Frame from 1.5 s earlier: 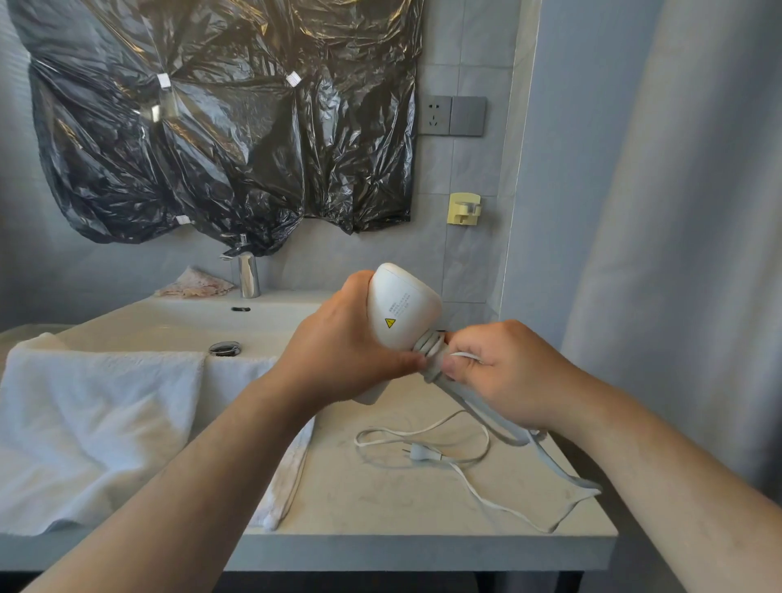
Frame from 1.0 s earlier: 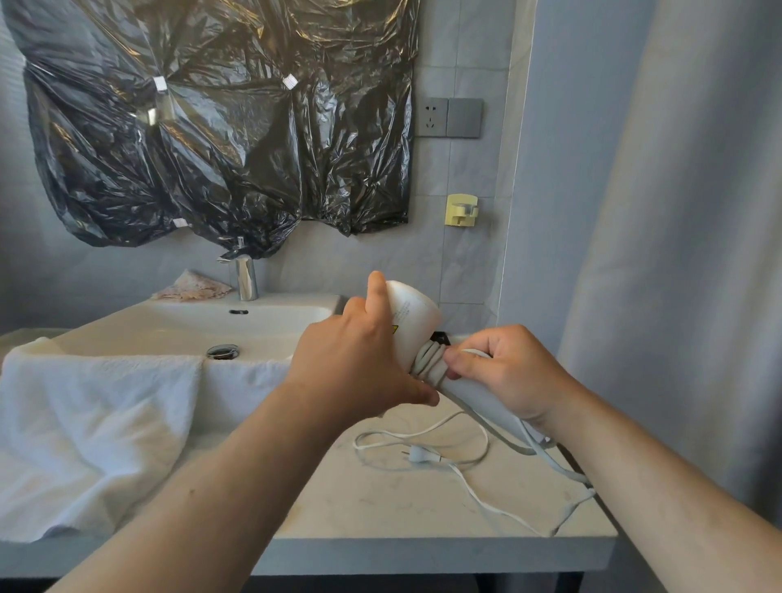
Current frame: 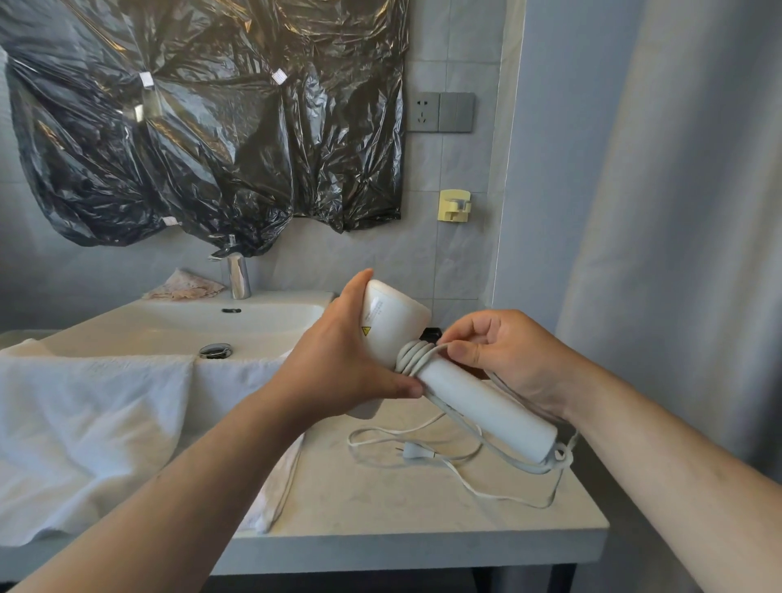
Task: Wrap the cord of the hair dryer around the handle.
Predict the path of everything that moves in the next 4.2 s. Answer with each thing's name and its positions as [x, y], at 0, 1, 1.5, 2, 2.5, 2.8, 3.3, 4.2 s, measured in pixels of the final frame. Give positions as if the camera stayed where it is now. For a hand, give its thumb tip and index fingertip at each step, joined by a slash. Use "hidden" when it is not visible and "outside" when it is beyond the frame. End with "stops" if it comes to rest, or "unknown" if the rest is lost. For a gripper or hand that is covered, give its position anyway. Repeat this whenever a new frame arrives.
white hair dryer with cord: [413, 355] [385, 306] [384, 328] [393, 334] [403, 347] [405, 350] [407, 352] [406, 337]
left hand: [426, 398]/[376, 270] [407, 316]/[341, 273] [401, 343]/[327, 246] [416, 357]/[344, 261] [429, 387]/[357, 255] [424, 399]/[366, 253] [407, 387]/[373, 265] [407, 368]/[386, 251]
right hand: [441, 350]/[439, 348] [410, 357]/[398, 367] [414, 358]/[411, 364] [422, 371]/[414, 364] [418, 360]/[428, 348] [415, 357]/[431, 348] [414, 354]/[436, 355] [430, 344]/[434, 344]

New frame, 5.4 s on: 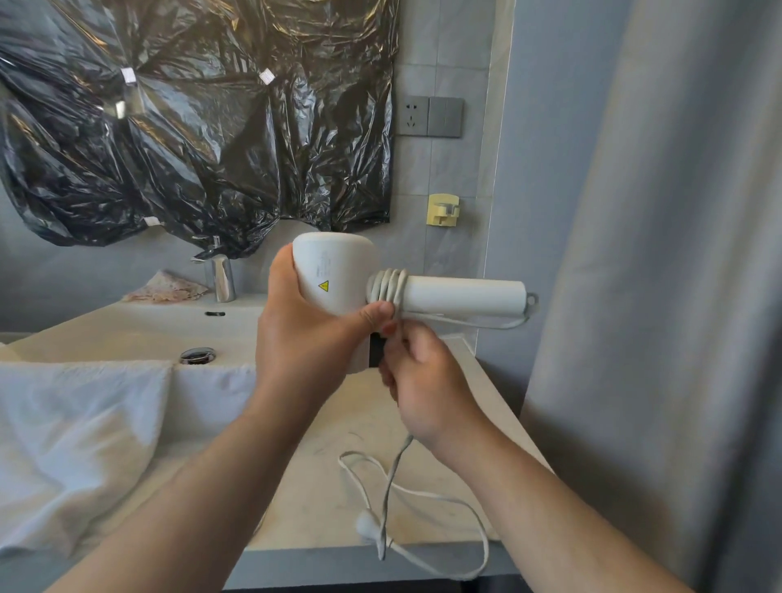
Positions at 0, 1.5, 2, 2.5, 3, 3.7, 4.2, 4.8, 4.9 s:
white hair dryer with cord: [379, 290] [389, 317] [393, 325] [392, 333] [401, 340] [368, 291] [370, 295] [390, 329] [392, 330]
left hand: [391, 302]/[324, 252] [416, 348]/[340, 218] [403, 352]/[354, 272] [393, 353]/[357, 254] [398, 358]/[369, 279] [379, 299]/[321, 268] [378, 309]/[317, 240] [399, 339]/[353, 269] [403, 340]/[354, 274]
right hand: [391, 334]/[382, 354] [417, 316]/[423, 339] [421, 320]/[416, 334] [430, 326]/[428, 335] [467, 337]/[443, 325] [405, 339]/[396, 370] [404, 337]/[429, 368] [429, 332]/[424, 333] [427, 330]/[424, 325]

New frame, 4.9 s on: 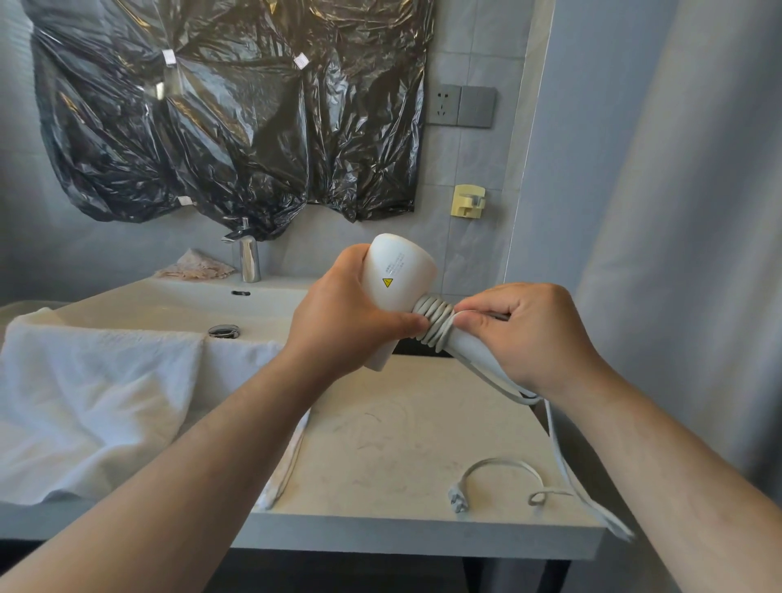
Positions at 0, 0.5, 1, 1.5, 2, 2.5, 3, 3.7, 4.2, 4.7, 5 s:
white hair dryer with cord: [422, 312] [426, 326] [427, 324] [409, 296] [404, 287] [403, 297] [408, 307] [424, 308] [421, 317] [410, 289] [407, 291]
left hand: [433, 320]/[386, 256] [426, 333]/[395, 266] [421, 327]/[398, 290] [405, 295]/[361, 269] [407, 286]/[352, 251] [412, 300]/[359, 271] [418, 311]/[371, 260] [417, 314]/[389, 239] [399, 317]/[385, 276] [398, 291]/[369, 272] [398, 286]/[358, 261]
right hand: [455, 314]/[452, 308] [460, 327]/[467, 331] [492, 323]/[469, 303] [430, 340]/[418, 337] [434, 326]/[458, 358] [450, 319]/[435, 325] [445, 332]/[438, 330] [461, 311]/[473, 302] [484, 287]/[457, 291] [445, 312]/[440, 302] [442, 322]/[429, 314]

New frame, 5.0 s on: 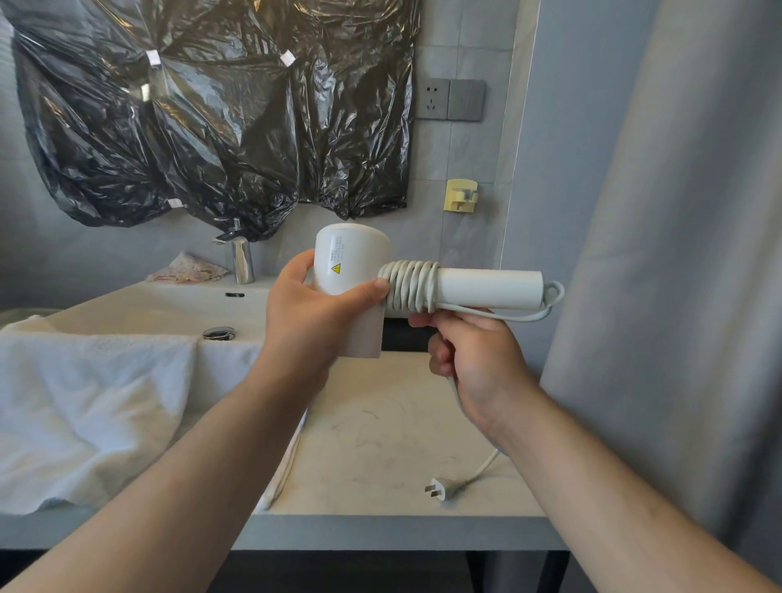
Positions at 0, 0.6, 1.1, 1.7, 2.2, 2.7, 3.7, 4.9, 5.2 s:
white hair dryer with cord: [397, 286] [375, 278] [372, 289] [398, 316] [415, 316] [416, 327] [419, 349] [382, 316] [400, 328]
left hand: [388, 281]/[346, 257] [376, 273]/[326, 255] [374, 287]/[322, 266] [396, 314]/[356, 263] [441, 364]/[370, 246] [442, 365]/[373, 265] [408, 333]/[384, 284] [379, 301]/[329, 287] [400, 317]/[353, 270]
right hand: [434, 317]/[420, 309] [424, 313]/[412, 310] [419, 324]/[394, 321] [434, 324]/[457, 323] [446, 311]/[473, 326] [445, 322]/[476, 340] [464, 360]/[467, 355] [414, 359]/[438, 388] [440, 345]/[448, 357]

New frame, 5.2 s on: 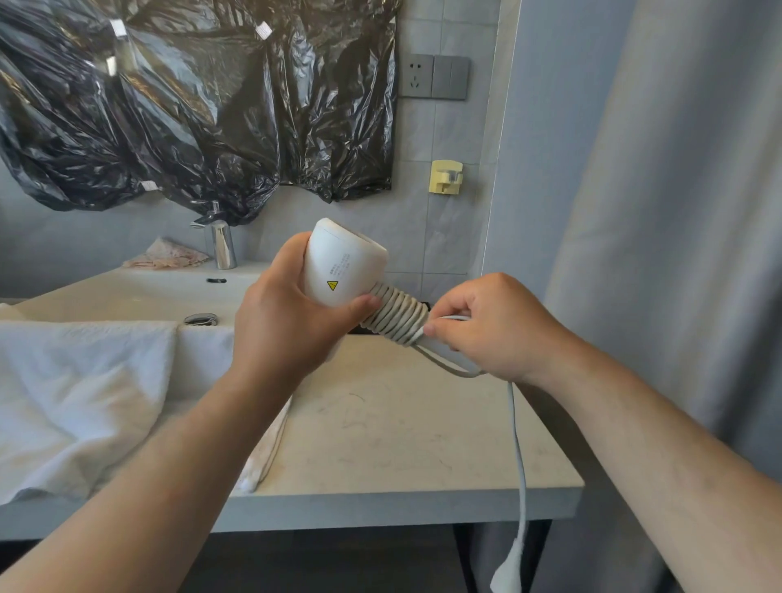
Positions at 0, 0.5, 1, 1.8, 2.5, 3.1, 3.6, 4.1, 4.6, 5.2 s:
white hair dryer with cord: [381, 306] [389, 308] [392, 303] [368, 290] [379, 306] [395, 319] [374, 345] [389, 394] [392, 414] [392, 420]
left hand: [381, 295]/[333, 248] [370, 289]/[343, 254] [367, 283]/[345, 275] [359, 272]/[314, 269] [379, 301]/[330, 262] [374, 305]/[347, 272] [353, 341]/[357, 345] [369, 398]/[365, 437] [381, 389]/[388, 360] [391, 396]/[386, 384]
right hand: [422, 322]/[431, 334] [433, 309]/[451, 305] [452, 288]/[455, 295] [411, 331]/[427, 369] [425, 330]/[424, 333] [458, 303]/[457, 304] [406, 357]/[395, 336] [398, 357]/[389, 356] [387, 371]/[378, 361] [437, 436]/[430, 388]

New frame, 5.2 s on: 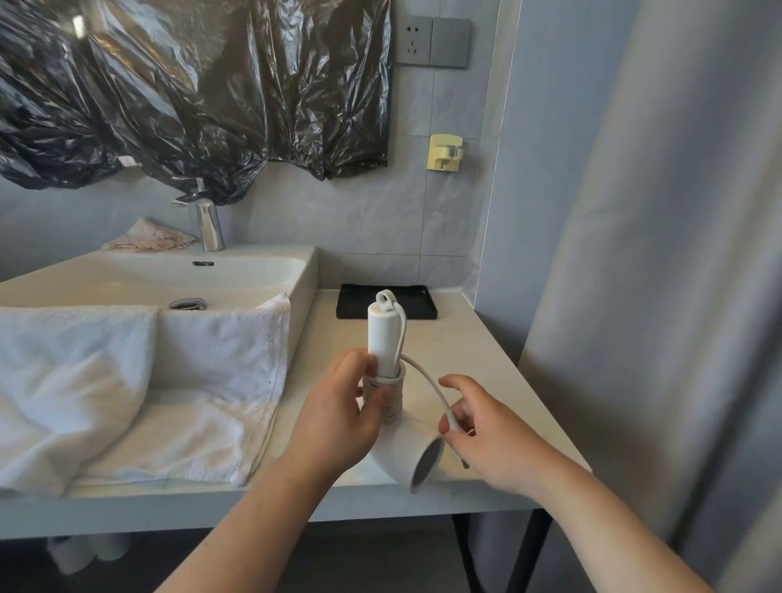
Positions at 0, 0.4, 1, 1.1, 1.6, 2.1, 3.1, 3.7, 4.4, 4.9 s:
white hair dryer with cord: [391, 410] [388, 412] [390, 411] [389, 410] [392, 415] [396, 417] [400, 417] stops
left hand: [390, 384]/[385, 371] [374, 368]/[369, 362] [376, 378]/[380, 371] [377, 377]/[377, 371] [374, 366]/[386, 378] [377, 370]/[380, 369] [375, 371]/[370, 376] [375, 362]/[368, 371] [382, 371]/[390, 366] [386, 381]/[397, 371]
right hand: [439, 425]/[431, 374] [416, 412]/[399, 375] [386, 369]/[401, 356] [388, 368]/[406, 358] [375, 372]/[389, 355] [383, 372]/[382, 348] [390, 367]/[390, 357] [389, 364]/[387, 353] [393, 365]/[397, 348] [391, 402]/[400, 371]

